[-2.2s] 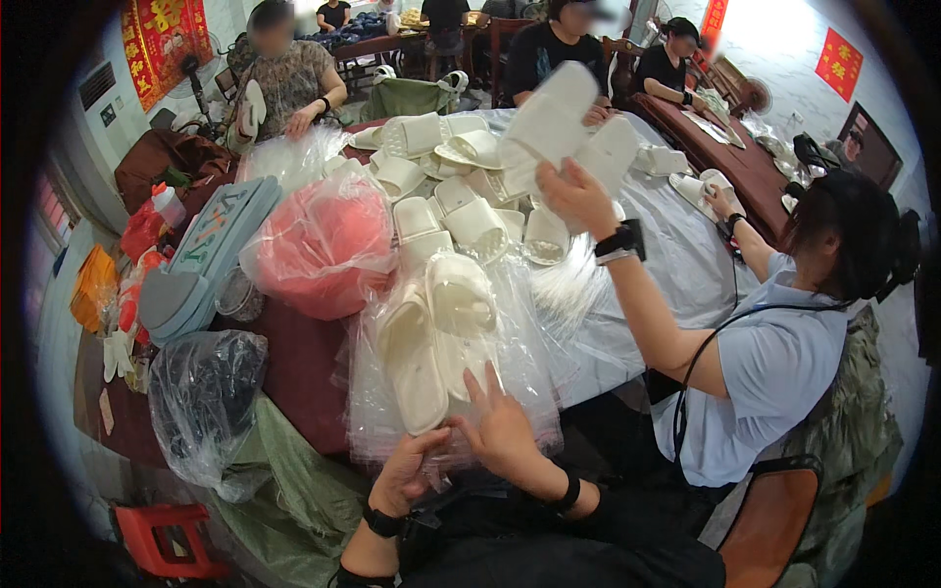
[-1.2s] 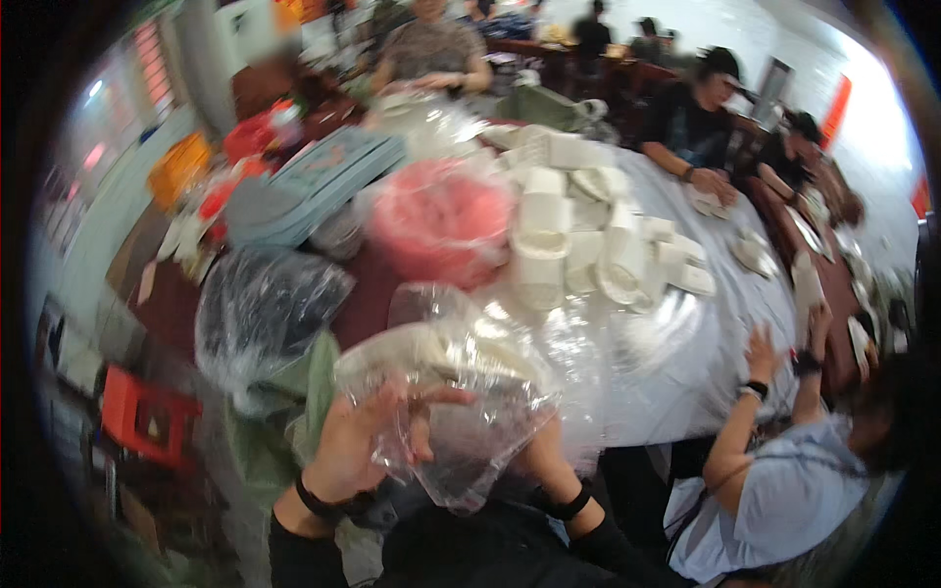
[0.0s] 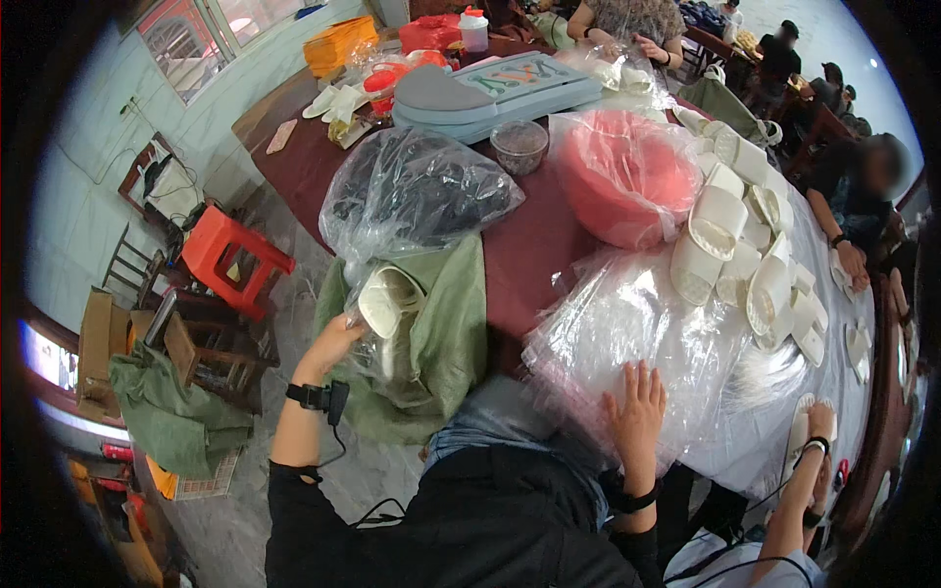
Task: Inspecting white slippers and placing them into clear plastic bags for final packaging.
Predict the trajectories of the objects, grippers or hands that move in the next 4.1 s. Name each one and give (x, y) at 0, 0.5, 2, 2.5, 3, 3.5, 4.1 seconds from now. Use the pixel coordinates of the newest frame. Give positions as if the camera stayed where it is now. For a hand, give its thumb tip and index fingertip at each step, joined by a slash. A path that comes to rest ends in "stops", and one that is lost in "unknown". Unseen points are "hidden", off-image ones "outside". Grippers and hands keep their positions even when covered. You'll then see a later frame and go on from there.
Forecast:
pair of white slippers: (775, 293) (775, 293) (775, 293) (775, 293) (775, 293) (775, 297) (754, 364)
left hand: (367, 325)/(374, 315) (426, 345)/(433, 341) (555, 367)/(579, 347) (576, 376)/(594, 355) stops
right hand: (609, 395)/(632, 366) (604, 395)/(625, 363) (596, 392)/(624, 363) (679, 363)/(706, 342) (705, 325)/(715, 310) (710, 322)/(723, 310) (680, 420)/(688, 422)

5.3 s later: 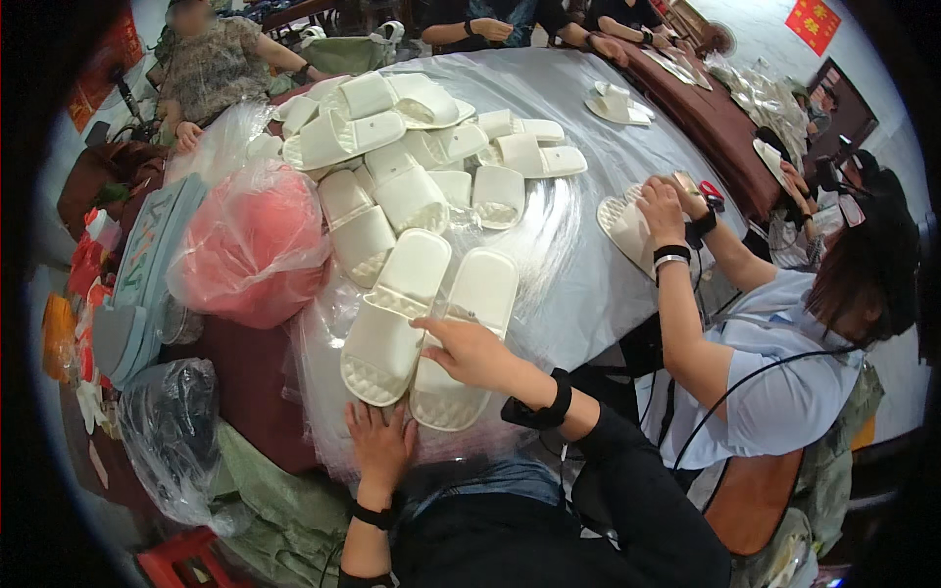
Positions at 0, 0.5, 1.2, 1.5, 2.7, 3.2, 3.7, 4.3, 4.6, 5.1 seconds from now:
pair of white slippers: (429, 328) (426, 333) (426, 333) (426, 333) (426, 333) (434, 337) (427, 343) (470, 416) (469, 443) (488, 443)
clear plastic bag: (404, 367) (404, 367) (404, 367) (404, 367) (404, 367) (404, 367) (404, 367) (406, 326) (414, 328) (414, 329)
pair of white slippers: (409, 197) (412, 195) (408, 189) (475, 141) (444, 137) stops
left hand: (411, 426)/(398, 398) (421, 430)/(405, 399) (431, 439)/(412, 398) (429, 438)/(411, 398) (425, 437)/(407, 397) (416, 436)/(408, 399) (393, 447)/(393, 424) (399, 453)/(393, 419) (418, 436)/(412, 397) (387, 399)/(387, 380)
right hand: (427, 351)/(420, 320) (435, 228)/(445, 206) (431, 196)/(442, 173) (549, 155)/(547, 135) (481, 238)/(488, 203) (430, 361)/(422, 332) (412, 369)/(401, 353) (482, 384)/(453, 396) (489, 405)/(463, 418) (514, 409)/(493, 419)

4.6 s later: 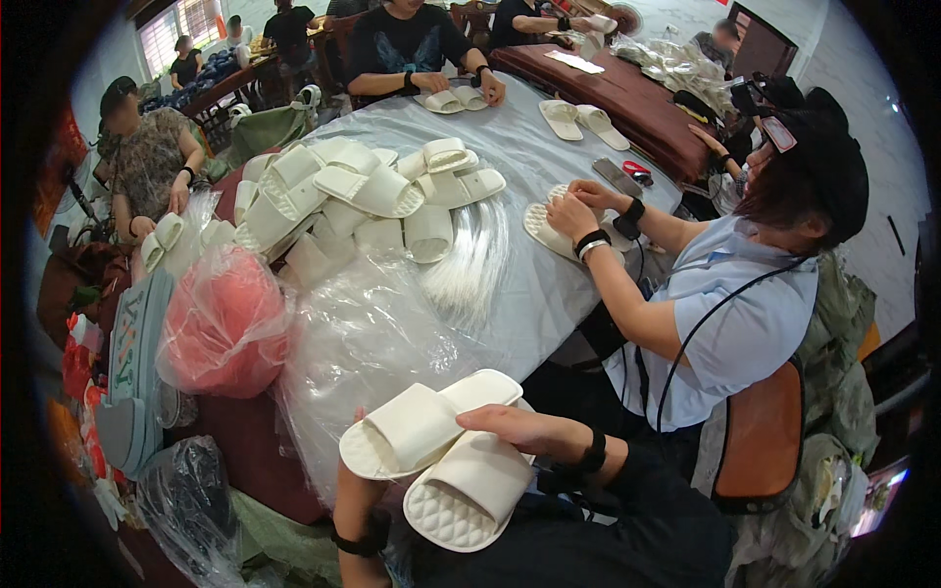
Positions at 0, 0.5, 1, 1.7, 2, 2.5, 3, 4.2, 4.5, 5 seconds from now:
pair of white slippers: (445, 456) (465, 453) (500, 436) (483, 390) (472, 387) (466, 367) (432, 373) (396, 371) (396, 366) (393, 357)
clear plastic bag: (379, 367) (379, 370) (374, 370) (414, 352) (419, 350) (438, 335) (419, 359) (399, 364) stops
left hand: (407, 464)/(393, 430) (372, 437)/(368, 420) (386, 419)/(387, 412) (411, 438)/(415, 423) (442, 456)/(450, 440) (443, 462)/(420, 441) (405, 442)/(398, 412) (374, 436)/(378, 422) (375, 437)/(387, 422) (377, 430)/(392, 419)
right hand: (454, 418)/(438, 437) (481, 418)/(467, 432) (513, 410)/(497, 417) (484, 420)/(469, 386) (473, 435)/(454, 403) (477, 420)/(456, 389) (443, 375)/(410, 358) (409, 400)/(394, 368) (441, 440)/(416, 413) (429, 442)/(408, 406)

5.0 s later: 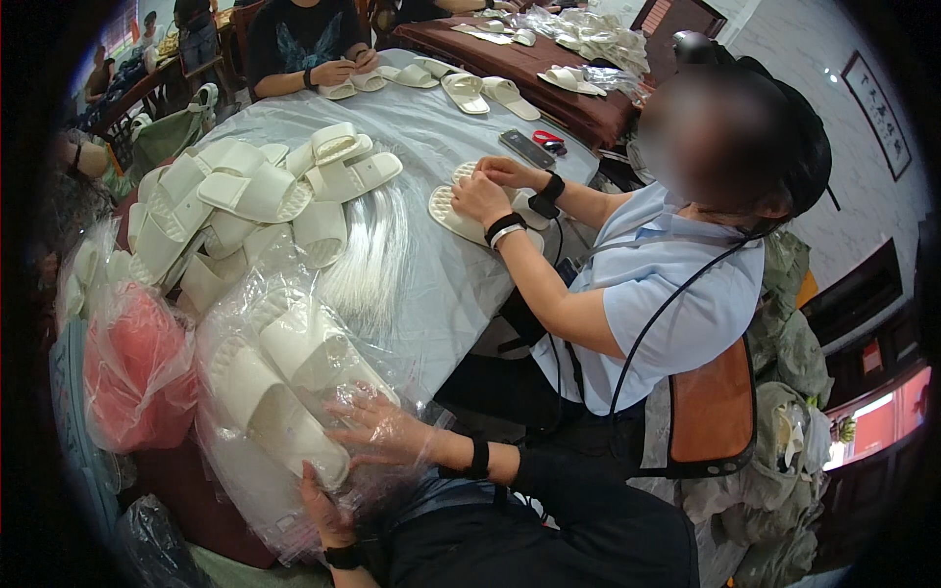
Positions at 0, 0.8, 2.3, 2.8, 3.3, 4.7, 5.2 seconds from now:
pair of white slippers: (298, 382) (288, 372) (277, 389) (274, 389) (269, 398) outside outside
clear plastic bag: (306, 385) (299, 386) (290, 404) (282, 399) (275, 406) outside outside
left hand: (302, 462)/(315, 446) (340, 463)/(329, 446) (307, 473)/(333, 455) (286, 496)/(324, 454) (314, 491)/(322, 460) outside outside
right hand: (358, 466)/(326, 434) (378, 419)/(348, 398) (378, 454)/(341, 436) (338, 500)/(314, 472) (353, 523)/(323, 489) (315, 427)/(295, 397) (322, 433)/(298, 406)

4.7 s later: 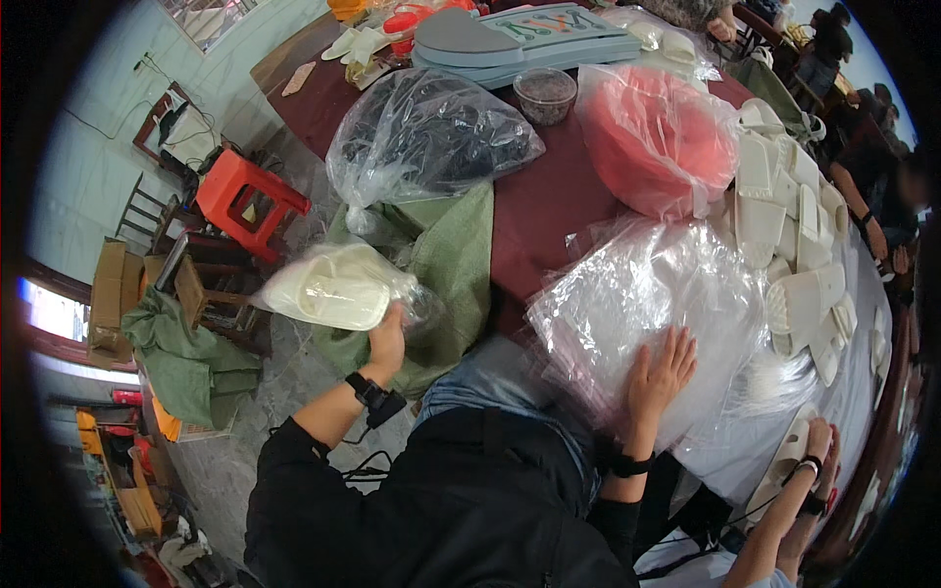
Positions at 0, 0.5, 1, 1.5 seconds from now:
pair of white slippers: (338, 290) (407, 265) hidden hidden
clear plastic bag: (350, 293) (409, 278) hidden hidden
left hand: (393, 303)/(406, 311) (402, 288)/(417, 285) (402, 270)/(414, 281) (439, 312)/(436, 309)
right hand: (647, 348)/(674, 328) (640, 355)/(668, 333) (627, 357)/(658, 342) (638, 352)/(669, 335)

